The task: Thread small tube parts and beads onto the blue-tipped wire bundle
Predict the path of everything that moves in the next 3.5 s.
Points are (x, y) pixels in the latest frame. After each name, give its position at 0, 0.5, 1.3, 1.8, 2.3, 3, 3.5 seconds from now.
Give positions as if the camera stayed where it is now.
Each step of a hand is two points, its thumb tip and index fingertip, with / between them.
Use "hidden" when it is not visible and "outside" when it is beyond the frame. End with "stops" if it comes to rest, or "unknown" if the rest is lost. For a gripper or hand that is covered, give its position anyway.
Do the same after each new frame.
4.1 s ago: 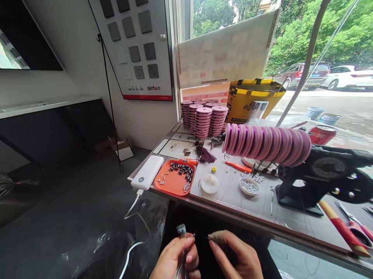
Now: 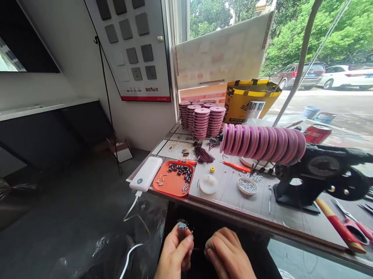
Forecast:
blue-tipped wire bundle: (182, 229) (185, 230) (174, 197) (169, 181) (183, 172) (186, 219) (187, 219)
right hand: (208, 247)/(211, 257) (210, 245)/(210, 255) (200, 249)/(201, 249) unknown

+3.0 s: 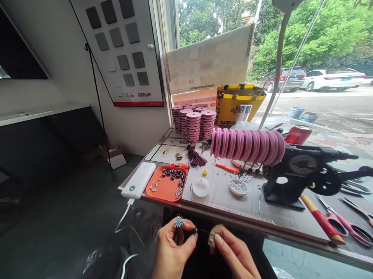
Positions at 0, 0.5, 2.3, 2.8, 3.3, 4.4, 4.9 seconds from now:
blue-tipped wire bundle: (179, 226) (179, 227) (172, 230) (169, 229) (181, 235) hidden (162, 230)
left hand: (196, 232)/(193, 234) (195, 232)/(194, 233) (201, 259)/(187, 252) (188, 237)/(184, 226) (191, 237)/(191, 245) unknown
right hand: (220, 240)/(216, 253) (218, 237)/(216, 255) (197, 255)/(186, 238) (199, 250)/(201, 257) (204, 240)/(204, 250) (200, 248)/(200, 256) (193, 256)/(197, 266)

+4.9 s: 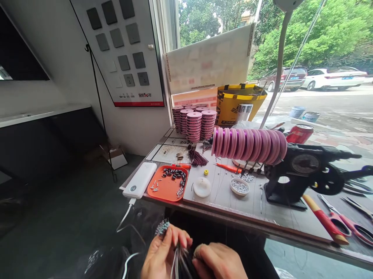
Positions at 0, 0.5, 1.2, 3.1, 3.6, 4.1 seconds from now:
blue-tipped wire bundle: (164, 230) (172, 230) (178, 236) hidden hidden (170, 235)
left hand: (177, 229)/(180, 248) (177, 228)/(177, 242) (186, 235)/(187, 244) unknown
right hand: (195, 256)/(200, 266) (202, 248)/(201, 253) (204, 243)/(205, 250) (207, 243)/(205, 252) (206, 245)/(206, 252) (197, 256)/(202, 267)

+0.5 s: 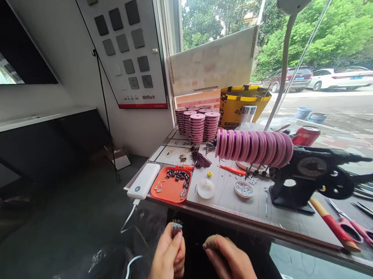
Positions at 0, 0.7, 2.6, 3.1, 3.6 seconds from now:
blue-tipped wire bundle: (177, 229) (182, 236) hidden hidden (175, 235)
left hand: (182, 228)/(182, 242) (190, 235)/(191, 245) unknown
right hand: (207, 249)/(205, 254) (209, 244)/(210, 251) (211, 244)/(210, 254) (210, 246)/(210, 253) (202, 257)/(207, 269)

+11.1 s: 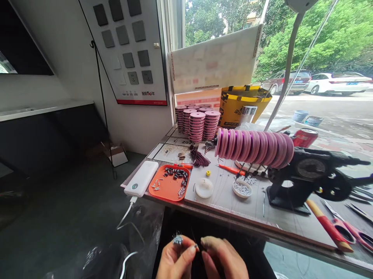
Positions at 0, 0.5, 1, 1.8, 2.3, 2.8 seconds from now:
blue-tipped wire bundle: hidden (144, 223) (174, 236) (178, 243) (169, 240) (160, 237)

